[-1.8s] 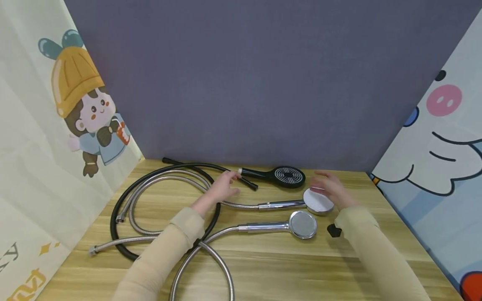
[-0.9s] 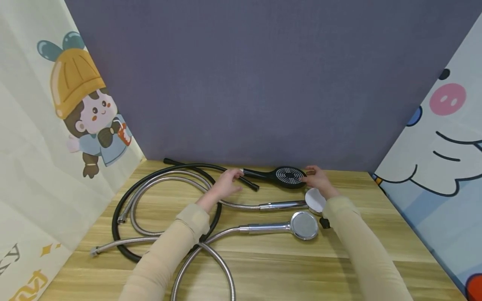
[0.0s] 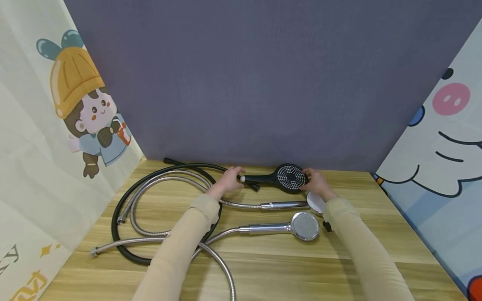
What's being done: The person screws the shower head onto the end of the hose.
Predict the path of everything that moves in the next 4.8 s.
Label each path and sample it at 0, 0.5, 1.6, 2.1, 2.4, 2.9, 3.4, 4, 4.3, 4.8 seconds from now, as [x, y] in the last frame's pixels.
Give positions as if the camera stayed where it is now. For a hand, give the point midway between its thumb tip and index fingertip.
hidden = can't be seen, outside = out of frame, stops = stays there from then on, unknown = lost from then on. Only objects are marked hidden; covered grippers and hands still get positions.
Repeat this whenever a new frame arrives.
left hand: [246, 179] [250, 181] [248, 188] [248, 188] [250, 190] [250, 198] [244, 200] [244, 198] [244, 195] [246, 189]

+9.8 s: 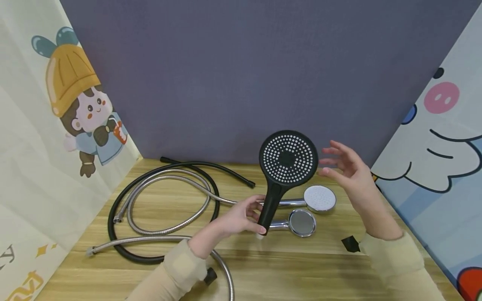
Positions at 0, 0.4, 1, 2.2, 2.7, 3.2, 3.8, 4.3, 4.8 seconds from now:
black shower head: [282, 173] [277, 158] [279, 153] [282, 151] [285, 149] [302, 143] stops
left hand: [270, 216] [270, 203] [272, 197] [274, 194] [272, 193] [262, 186] [258, 181] [250, 182] [249, 187]
right hand: [330, 158] [326, 164] [300, 178] [277, 183] [278, 180] [289, 174] [290, 174] [292, 174] [294, 175]

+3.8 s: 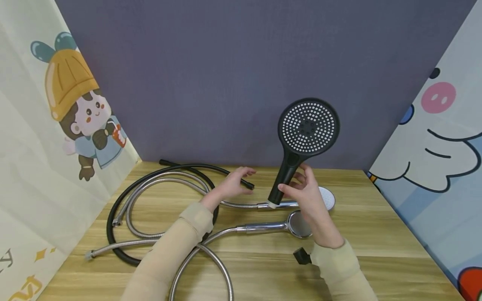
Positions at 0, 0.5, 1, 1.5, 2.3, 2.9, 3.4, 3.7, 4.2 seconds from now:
black shower hose: [173, 167] [173, 167] [173, 167] [173, 168] [171, 169] [166, 172] [163, 170] [160, 170] [143, 176]
left hand: [257, 183] [249, 184] [248, 188] [245, 194] [243, 193] [243, 190] [242, 182] [243, 179] [239, 183]
right hand: [289, 175] [290, 175] [292, 176] [293, 176] [293, 177] [293, 177] [285, 173] [281, 169] [279, 166]

